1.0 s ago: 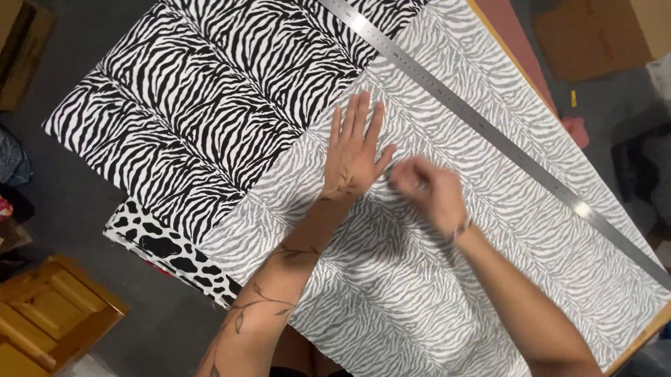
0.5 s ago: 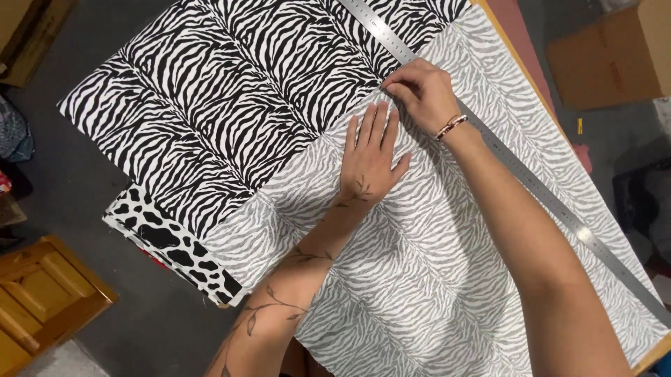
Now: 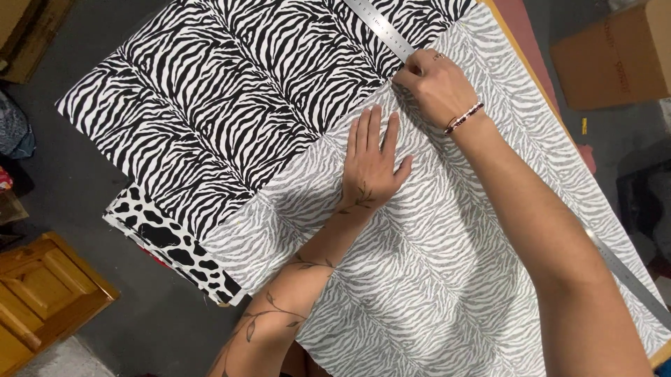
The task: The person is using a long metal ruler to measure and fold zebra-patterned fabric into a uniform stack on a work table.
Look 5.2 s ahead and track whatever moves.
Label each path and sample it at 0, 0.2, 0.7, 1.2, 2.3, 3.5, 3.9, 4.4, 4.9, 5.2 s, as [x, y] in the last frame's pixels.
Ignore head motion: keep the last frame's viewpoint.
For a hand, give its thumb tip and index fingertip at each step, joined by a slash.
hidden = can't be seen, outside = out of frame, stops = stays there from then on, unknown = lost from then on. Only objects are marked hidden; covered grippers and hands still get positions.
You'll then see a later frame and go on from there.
zebra-patterned fabric: [380, 176] [379, 175] [378, 174] [381, 178] [353, 182] [348, 188] [345, 190] [346, 191] [349, 195] [354, 197]
left hand: [412, 154]/[394, 112] [412, 154]/[393, 112] [411, 153]/[392, 111] [424, 155]/[393, 108] [354, 207]/[323, 169] [359, 204]/[318, 160] [359, 206]/[316, 160] [361, 204]/[321, 156] [344, 219]/[311, 179] [345, 217]/[313, 179]
right hand: [402, 86]/[400, 77] [402, 83]/[402, 78] [399, 78]/[397, 74] [389, 79]/[395, 83] [341, 125]/[336, 123] [323, 141]/[322, 140] [317, 138]/[318, 134] [320, 145]/[308, 126] [327, 152]/[318, 137] [323, 144]/[321, 139]

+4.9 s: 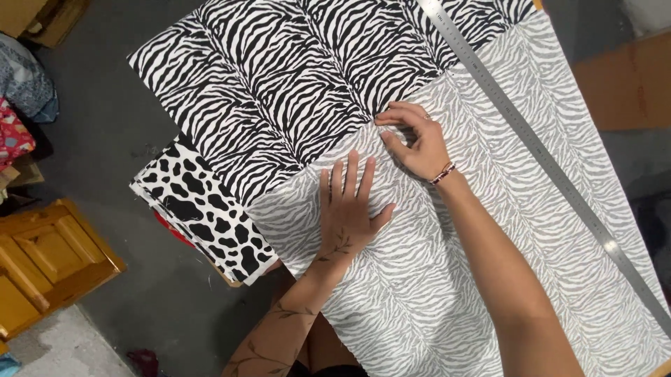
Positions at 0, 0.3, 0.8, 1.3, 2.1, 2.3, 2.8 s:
left hand: [396, 199]/[371, 156] [398, 197]/[372, 156] [398, 181]/[374, 146] [396, 179]/[373, 144] [397, 175]/[367, 141] stops
right hand: [383, 134]/[378, 118] [382, 125]/[381, 120] [371, 125]/[378, 121] [377, 125]/[376, 116] [378, 118]/[382, 118] [376, 121]/[379, 120] [370, 123]/[371, 116]

